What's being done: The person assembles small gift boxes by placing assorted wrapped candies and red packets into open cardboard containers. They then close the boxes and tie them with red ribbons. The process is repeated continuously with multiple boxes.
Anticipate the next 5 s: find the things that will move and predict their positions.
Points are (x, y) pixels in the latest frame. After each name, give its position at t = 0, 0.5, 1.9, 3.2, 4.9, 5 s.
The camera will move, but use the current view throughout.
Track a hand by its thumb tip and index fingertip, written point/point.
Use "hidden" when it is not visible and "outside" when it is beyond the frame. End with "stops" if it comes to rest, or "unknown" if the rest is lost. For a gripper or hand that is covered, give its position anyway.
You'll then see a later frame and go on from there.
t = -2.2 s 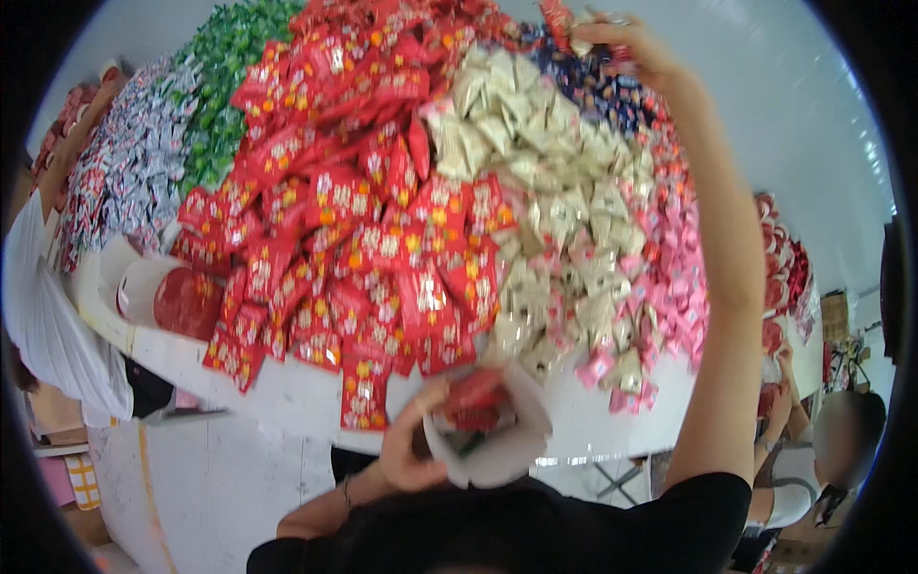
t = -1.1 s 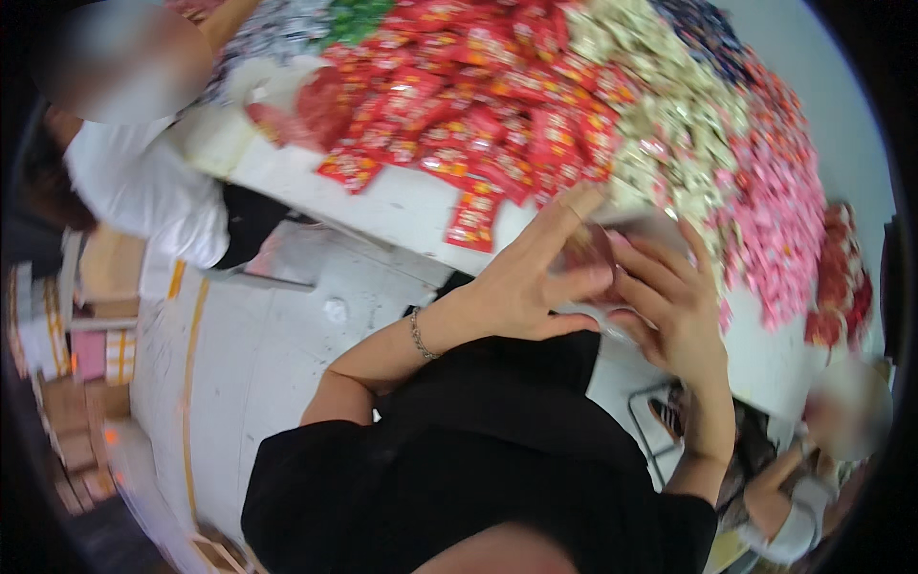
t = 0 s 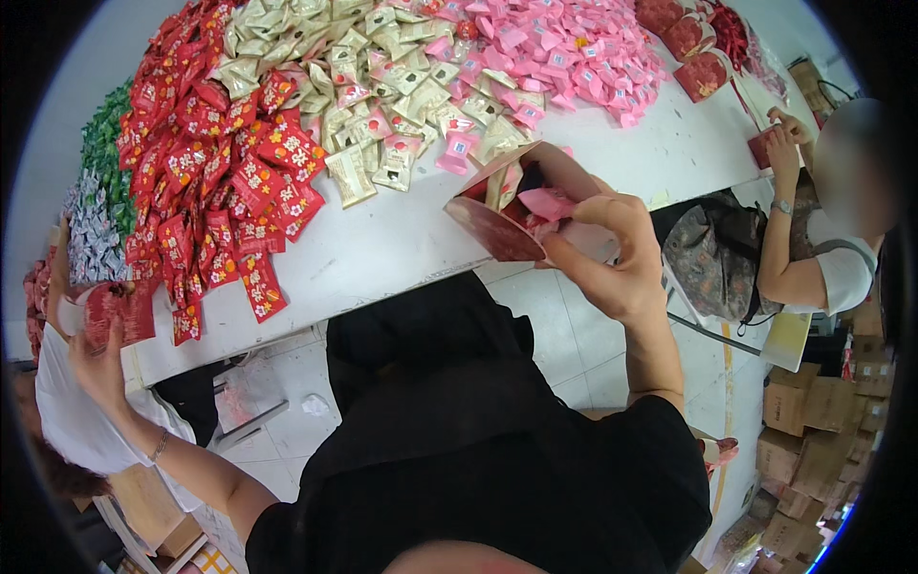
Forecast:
red cardboard gift box: (524, 208) (517, 198) (718, 100) stops
red cardboard gift box: (133, 309) (351, 196) (350, 184) (350, 167) (313, 163) (313, 163)
red cardboard gift box: (97, 316) (360, 311) (371, 282) (389, 278) (367, 265) (357, 262)
handful of assorted wrapped candies: hidden hidden hidden hidden outside (320, 118)
left hand: (111, 322)/(93, 329) (345, 345)/(284, 323) (342, 288)/(307, 239) (406, 293)/(328, 222) (379, 289)/(308, 224) (373, 282)/(285, 236)
right hand: (553, 250)/(550, 246) (542, 273)/(558, 115) outside outside outside (340, 61)/(333, 55)

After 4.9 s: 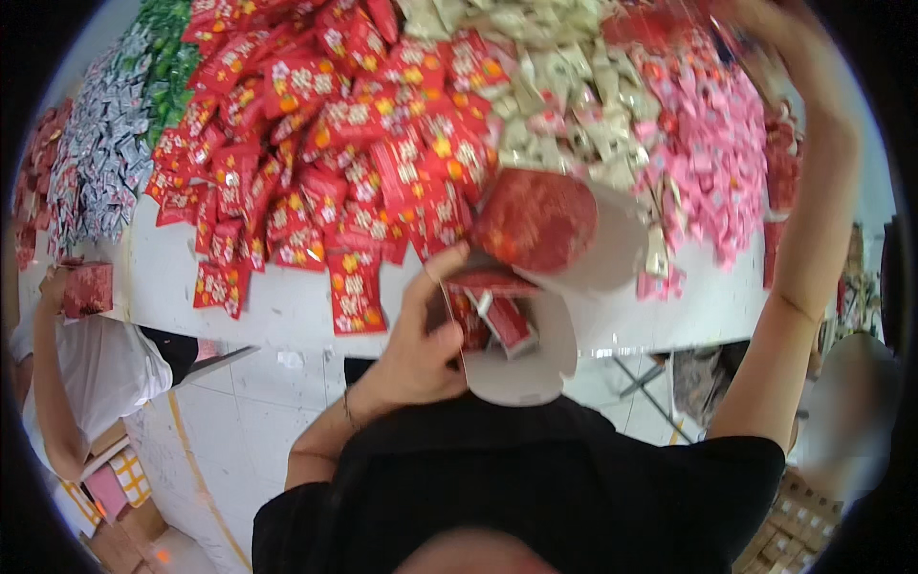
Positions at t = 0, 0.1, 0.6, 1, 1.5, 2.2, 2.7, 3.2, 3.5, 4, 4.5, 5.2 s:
red cardboard gift box: (556, 230) (556, 230) (556, 230) (556, 230) (556, 230) (570, 231) (745, 297) (759, 297) (785, 260) (785, 253) stops
red cardboard gift box: (505, 330) (512, 337) (527, 346) (562, 337) (564, 346) (558, 342) (517, 342) (468, 290) (476, 278) (480, 324) (487, 321) (468, 321)
handful of assorted wrapped candies: (681, 26) (633, 240) (642, 212) (546, 202) (637, 181) (579, 232) (760, 301) hidden hidden hidden hidden hidden
left hand: (500, 351)/(491, 284) (507, 351)/(479, 303) (512, 353)/(508, 339) (530, 357)/(590, 322) (530, 351)/(595, 325) (522, 344)/(572, 322) (510, 363)/(480, 325) (481, 326)/(403, 271) (490, 322)/(419, 252) (412, 358)/(403, 286) (413, 346)/(417, 276) (378, 335)/(413, 271)
right hand: outside (701, 218)/(698, 201) (681, 212)/(680, 197) (558, 218)/(562, 196) (619, 190)/(644, 183) (613, 276)/(624, 201) (726, 314)/(805, 291) (747, 300)/(791, 304) (772, 286)/(801, 285) outside outside outside

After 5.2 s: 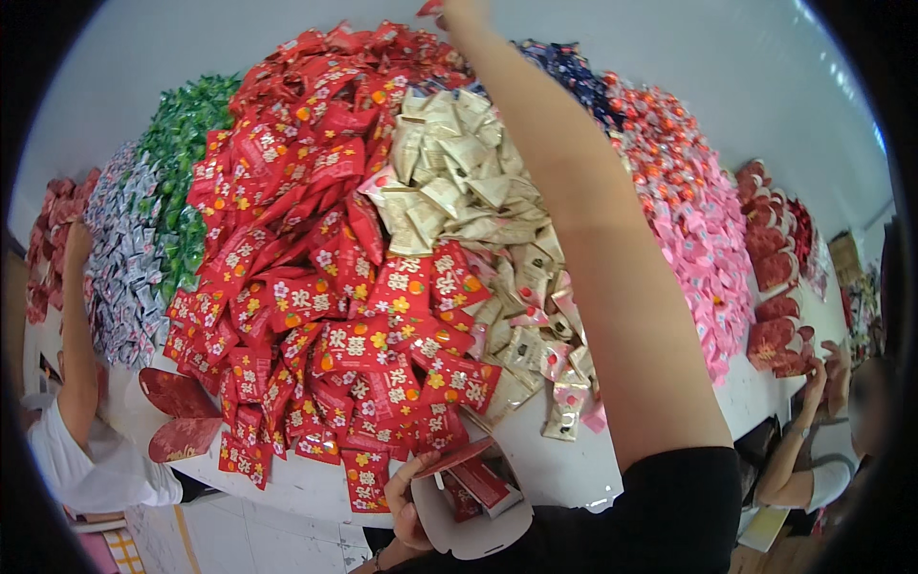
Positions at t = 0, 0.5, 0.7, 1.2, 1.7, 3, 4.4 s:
red cardboard gift box: (470, 498) (478, 500) (475, 498) (483, 495) (475, 477) (541, 471) (576, 491)
handful of assorted wrapped candies: (435, 10) (630, 99) (624, 106) (615, 208) (693, 161) (629, 489) hidden
left hand: (391, 512)/(420, 455) (400, 513)/(427, 461) (407, 520)/(416, 460) (447, 506)/(431, 500) (499, 502)/(423, 486) (546, 502)/(535, 488) (366, 498)/(259, 520)
right hand: (446, 4)/(443, 5) (642, 84)/(642, 83) (621, 88)/(629, 85) (582, 188)/(566, 158) (682, 140)/(669, 142) (654, 482)/(628, 495) (616, 517)/(623, 508)

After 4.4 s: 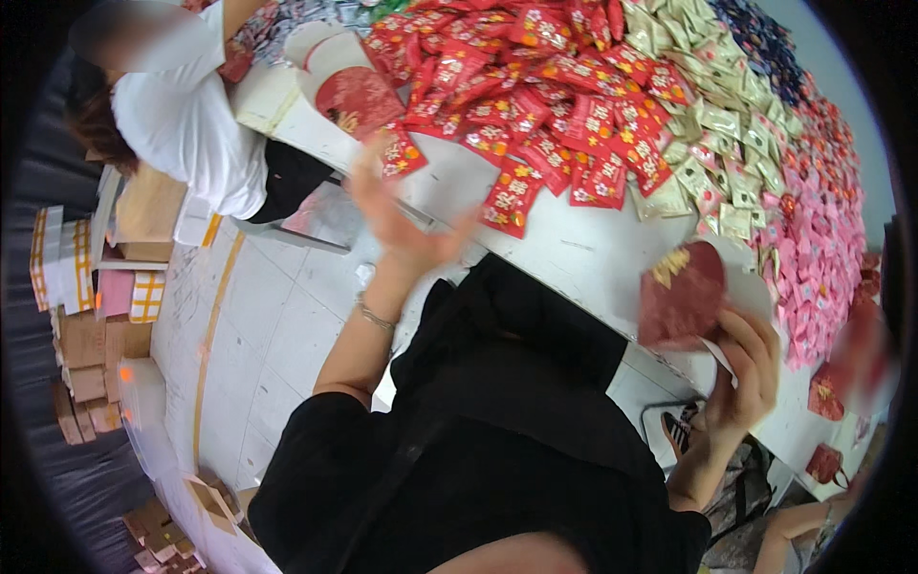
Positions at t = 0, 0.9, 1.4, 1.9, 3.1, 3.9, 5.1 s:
red cardboard gift box: (696, 294) (800, 425) (807, 436) stops
red cardboard gift box: (359, 98) (346, 95) (670, 277) (706, 230) (652, 293) (651, 266) (674, 225)
red cardboard gift box: (318, 55) (322, 58) (614, 417) (676, 268) (583, 294) (604, 260) (635, 238)
handful of assorted wrapped candies: hidden hidden hidden hidden hidden (850, 148) (831, 208)
left hand: (494, 213)/(395, 149) (320, 100)/(308, 61) (498, 347)/(544, 293) (572, 277)/(661, 251) (509, 287)/(504, 268) (404, 67)/(386, 30) (556, 280)/(515, 201)
right hand: (713, 352)/(725, 343) (814, 427)/(830, 437) (838, 313)/(865, 313) (778, 81)/(767, 57) unknown

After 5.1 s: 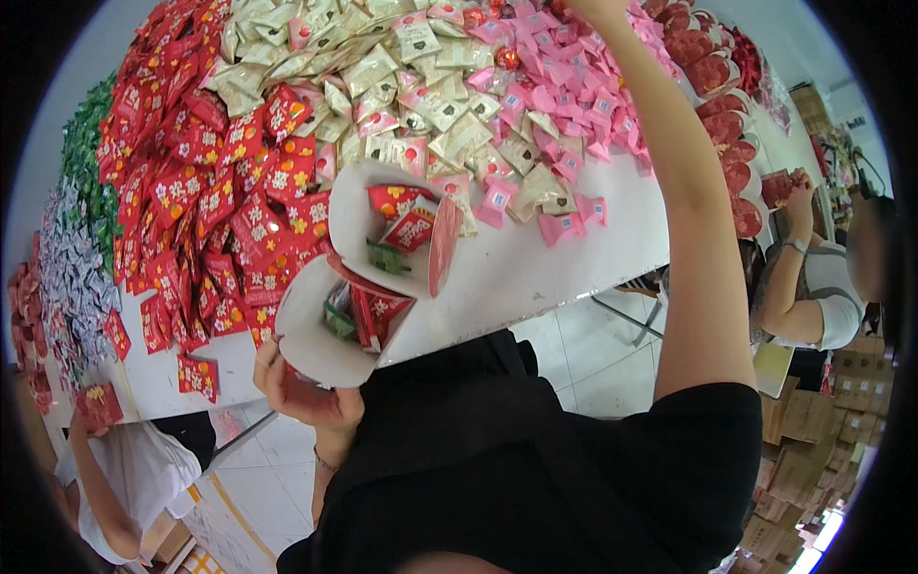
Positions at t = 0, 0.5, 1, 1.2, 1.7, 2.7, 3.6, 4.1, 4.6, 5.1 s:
red cardboard gift box: (344, 319) (361, 326) (384, 313) (385, 314) (375, 328) (377, 335) (365, 360) (351, 352) (339, 348) (327, 345)
handful of assorted wrapped candies: (571, 9) (606, 161) (404, 231) (413, 262) (409, 247) stops
cream-gold candy packet: hidden hidden hidden hidden (531, 208) (393, 212) stops
left hand: (360, 364)/(270, 358) (406, 349)/(281, 354) (418, 352)/(303, 338) (417, 351)/(300, 344) (416, 358)/(286, 356) (348, 371)/(302, 318) (320, 382)/(308, 343) (292, 393)/(301, 337) (321, 402)/(276, 362) (345, 381)/(263, 366)
right hand: outside (616, 127)/(593, 118) (420, 259)/(365, 207) (374, 280)/(369, 206) (543, 195)/(535, 180) outside outside outside outside outside

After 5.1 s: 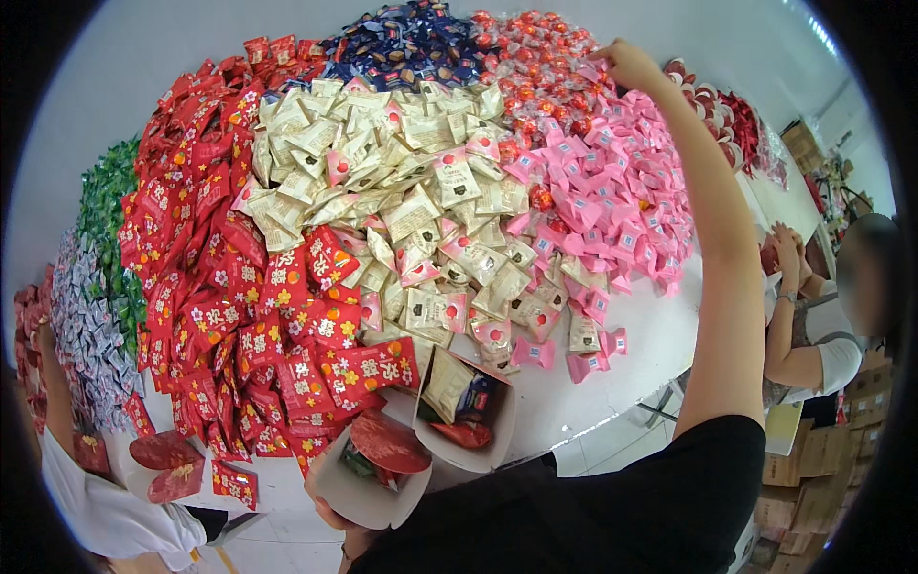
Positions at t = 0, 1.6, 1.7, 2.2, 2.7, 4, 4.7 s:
red cardboard gift box: (742, 314) (742, 314) (742, 314) (742, 314) (742, 314) (742, 314) (708, 208)
red cardboard gift box: (463, 409) (463, 409) (463, 409) (465, 409) (467, 409) (727, 311) (719, 293)
red cardboard gift box: (370, 469) (442, 415) (443, 412) (434, 419) (435, 425) (678, 337) (692, 333)
cream-gold candy packet: (448, 385) (448, 385) (448, 385) (445, 386) (443, 387) hidden (717, 287)
handful of assorted wrapped candies: (602, 65) (548, 156) (525, 212) (429, 401) (442, 426) (691, 331) (698, 328)
left hand: (382, 495)/(304, 479) (437, 487)/(375, 487) (440, 487)/(378, 483) (439, 487)/(366, 466) (437, 489)/(369, 484) (552, 469)/(549, 431) (671, 367)/(672, 278)
right hand: (608, 70)/(588, 58) (458, 393)/(483, 347) (453, 487)/(473, 447) (386, 507)/(366, 491) (463, 510)/(470, 457) (736, 322)/(755, 315) (708, 226)/(736, 196)

